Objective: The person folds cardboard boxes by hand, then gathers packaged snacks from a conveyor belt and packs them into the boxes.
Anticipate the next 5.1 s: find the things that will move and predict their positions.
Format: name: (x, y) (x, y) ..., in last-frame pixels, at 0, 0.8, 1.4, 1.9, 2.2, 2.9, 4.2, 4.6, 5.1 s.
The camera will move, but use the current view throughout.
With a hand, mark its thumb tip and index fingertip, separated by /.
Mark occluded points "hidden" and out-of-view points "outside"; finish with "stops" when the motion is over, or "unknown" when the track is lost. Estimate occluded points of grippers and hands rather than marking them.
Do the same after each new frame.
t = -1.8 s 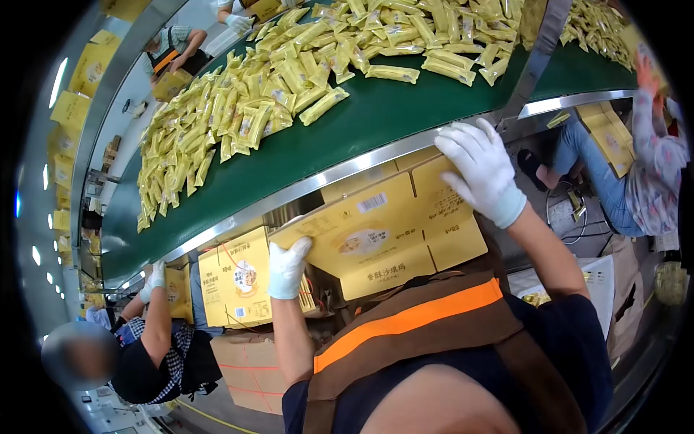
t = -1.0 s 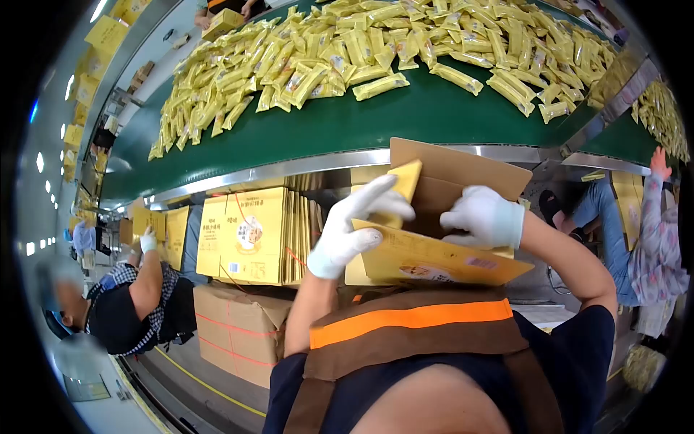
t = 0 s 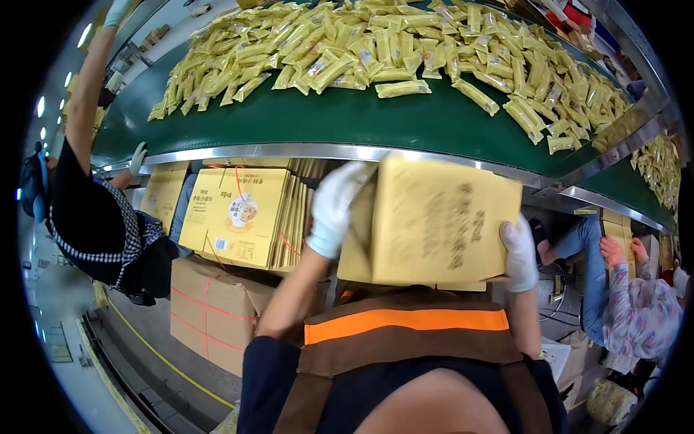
yellow cardboard box: (439, 222) (419, 215) (424, 208) stops
bunch of yellow snack packets: hidden hidden hidden (330, 90) (372, 107) (394, 105) (374, 103) (381, 107) (362, 82)
bunch of yellow snack packets: hidden hidden hidden (485, 57) (450, 71) (474, 117) (502, 127) (469, 76) (476, 125)
left hand: (354, 183)/(356, 166) (396, 212)/(401, 174) (376, 158)/(367, 118) (316, 89)/(310, 81) (369, 97)/(359, 91) (382, 116)/(399, 98) (376, 120)/(373, 91) (381, 130)/(373, 90) (371, 91)/(354, 59)
right hand: (500, 223)/(481, 205) (445, 228)/(460, 196) (482, 169)/(498, 146) (474, 63)/(495, 62) (442, 87)/(452, 69) (487, 131)/(483, 117) (503, 145)/(511, 122) (464, 87)/(464, 77) (479, 140)/(487, 115)

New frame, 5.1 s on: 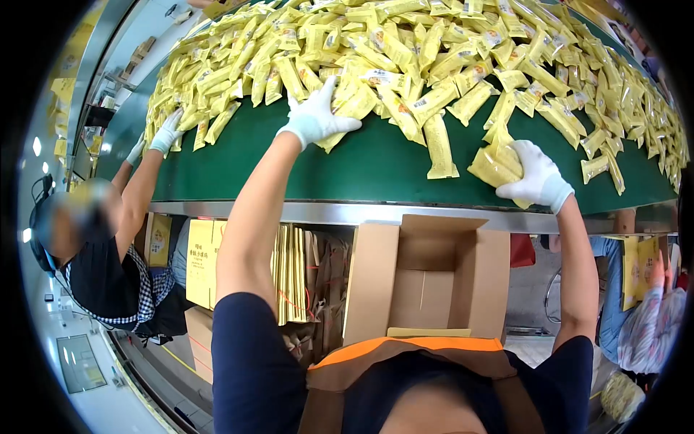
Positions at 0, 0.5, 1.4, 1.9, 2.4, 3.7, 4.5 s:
bunch of yellow snack packets: (345, 111) (289, 146) (340, 176) (430, 270) (429, 262) (419, 263) (419, 263)
bunch of yellow snack packets: (499, 165) (495, 168) (408, 297) hidden hidden (415, 312) (415, 312)
bunch of yellow snack packets: hidden hidden hidden hidden hidden (392, 177) (461, 185)
bunch of yellow snack packets: hidden hidden hidden hidden hidden (537, 140) (545, 173)
left hand: (357, 125)/(331, 78) (300, 146)/(292, 118) (363, 201)/(338, 134) (418, 297)/(446, 254) (420, 273)/(433, 263) (375, 195)/(382, 161) (441, 202)/(460, 168)
right hand: (502, 188)/(514, 146) (500, 191)/(509, 149) (435, 313)/(412, 279) (392, 327)/(388, 314) (409, 355)/(396, 343) (535, 162)/(540, 147) (539, 196)/(555, 173)

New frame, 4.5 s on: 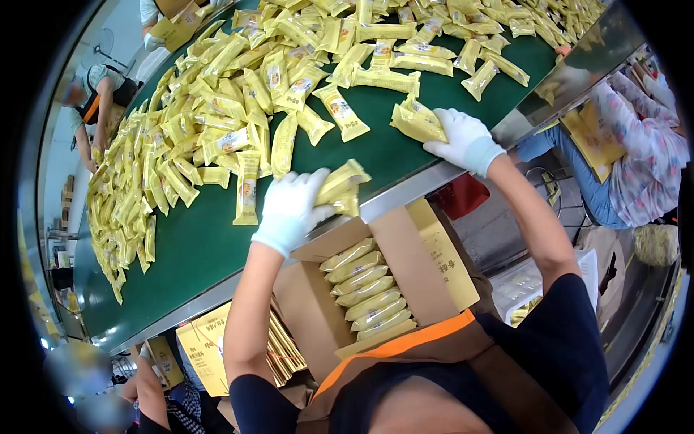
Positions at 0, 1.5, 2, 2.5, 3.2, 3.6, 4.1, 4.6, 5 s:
bunch of yellow snack packets: (338, 188) (262, 198) (269, 234) (246, 244) (240, 255) (217, 238) (270, 285) (336, 367) (320, 373)
bunch of yellow snack packets: (419, 122) (336, 124) (401, 136) (400, 136) (400, 136) (437, 134) stops
single yellow snack packet: hidden hidden hidden hidden hidden hidden (354, 167) (388, 215) (395, 256)
left hand: (329, 214)/(328, 174) (270, 224)/(245, 197) (281, 255)/(247, 216) (238, 253)/(239, 238) (248, 261)/(248, 238) (203, 261)/(217, 204) (236, 300)/(255, 240) (328, 397)/(324, 314) (319, 401)/(296, 320)
right hand: (429, 145)/(435, 112) (351, 153)/(362, 102) (422, 159)/(411, 110) (423, 157)/(412, 109) (422, 160)/(410, 109) (328, 194)/(313, 148) (363, 106)/(318, 128) (386, 167)/(363, 197) (461, 213)/(408, 183)

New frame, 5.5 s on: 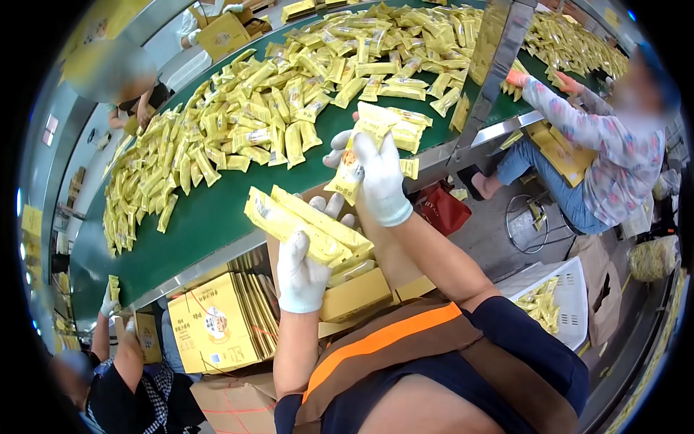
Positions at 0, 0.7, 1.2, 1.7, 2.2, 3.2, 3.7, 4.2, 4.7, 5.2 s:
bunch of yellow snack packets: (307, 228) (312, 228) (323, 230) (322, 209) (299, 195) (301, 150) (287, 152) (315, 157) (313, 161) (297, 180)
bunch of yellow snack packets: (395, 124) (395, 124) (395, 124) (395, 124) (395, 124) (394, 125) (382, 142) (389, 135) (404, 108) (377, 146)
single yellow snack packet: (351, 168) (346, 176) (349, 162) (333, 200) (304, 207) hidden hidden hidden hidden hidden
left hand: (302, 234)/(301, 194) (313, 233)/(314, 197) (328, 242)/(324, 202) (316, 211)/(297, 182) (321, 208)/(302, 183) (312, 159)/(289, 131) (301, 151)/(282, 138) (322, 178)/(296, 138) (319, 177)/(296, 142) (299, 201)/(280, 156)
right hand: (360, 134)/(355, 117) (367, 151)/(343, 154) (340, 170)/(348, 137) (330, 174)/(322, 148) (301, 184)/(294, 170) (388, 145)/(396, 131) (383, 156)/(390, 140) (391, 153)/(391, 122) (387, 110)/(406, 105) (383, 162)/(371, 121)

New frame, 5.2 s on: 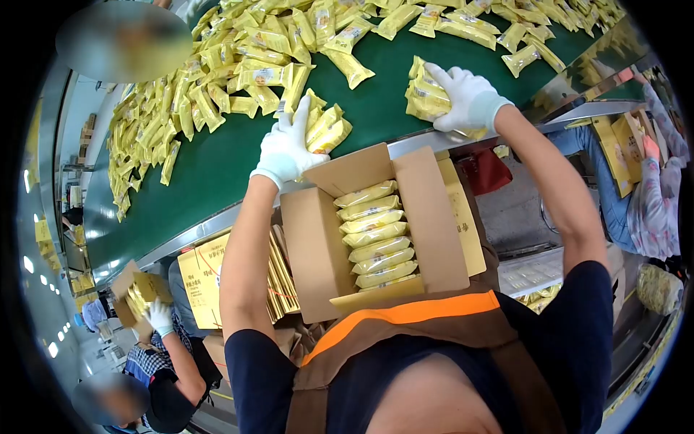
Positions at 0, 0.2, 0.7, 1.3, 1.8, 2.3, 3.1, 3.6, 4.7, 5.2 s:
yellow cardboard box: (375, 233) (375, 233) (375, 233) (375, 233) (375, 233) (375, 233) (375, 233) (375, 233) (353, 241) hidden
yellow cardboard box: hidden hidden hidden hidden hidden hidden hidden hidden (414, 319) (343, 259)
bunch of yellow snack packets: (323, 127) (258, 119) (365, 214) (382, 201) (383, 204) (383, 204) (383, 204) (383, 204) hidden hidden
bunch of yellow snack packets: (432, 95) (394, 134) (371, 276) (393, 261) (393, 261) (393, 261) (393, 261) (393, 261) hidden hidden
bunch of yellow snack packets: hidden hidden hidden (275, 94) (299, 93) (337, 89) (307, 138) (267, 146) hidden hidden
bunch of yellow snack packets: hidden hidden hidden hidden (298, 42) (407, 84) (354, 90) (381, 87) hidden hidden
left hand: (324, 157)/(301, 98) (273, 137)/(250, 109) (352, 249)/(361, 180) (387, 238)/(411, 206) (292, 122)/(291, 92) (316, 115)/(311, 76) (305, 159)/(293, 125) (285, 161)/(244, 129) (257, 203)/(262, 186) (352, 239)/(338, 216)
right hand: (439, 123)/(429, 65) (417, 171)/(368, 94) (389, 291)/(356, 264) (415, 281)/(397, 272) (304, 54)/(297, 30) (432, 99)/(432, 74) (361, 101)/(363, 77) (387, 56)/(366, 73) (422, 265)/(411, 264) unknown

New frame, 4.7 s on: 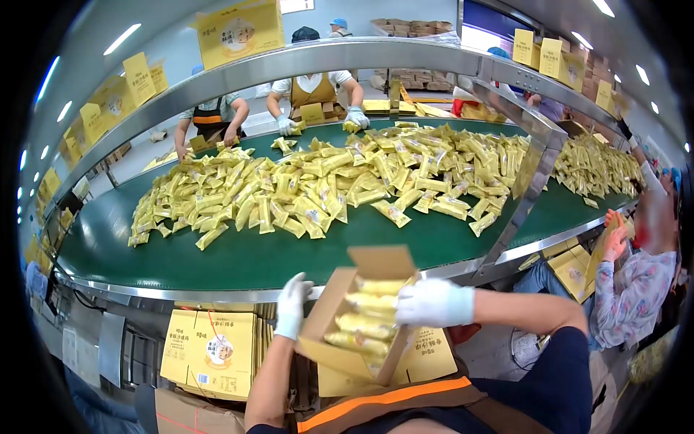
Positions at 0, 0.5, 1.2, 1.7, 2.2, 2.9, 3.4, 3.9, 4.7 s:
yellow cardboard box: (363, 320) (345, 9) hidden hidden hidden hidden hidden hidden hidden
yellow cardboard box: (407, 363) (356, 327) (346, 320) (363, 356) (362, 362) (442, 345) (435, 331) (409, 343) (371, 325)
left hand: (301, 282)/(304, 276) (348, 344)/(340, 326) (346, 338)/(334, 322) (336, 351)/(315, 337) (331, 350)/(321, 339) (318, 342)/(320, 323) (308, 293)/(370, 294) (412, 328)/(412, 300) (331, 303)/(321, 276)
right hand: (413, 321)/(407, 319) outside (346, 94)/(333, 74) (438, 323)/(435, 314) (439, 335)/(436, 321) (442, 313)/(443, 305) (407, 341)/(411, 334) (426, 311)/(420, 315) (371, 367)/(368, 353)

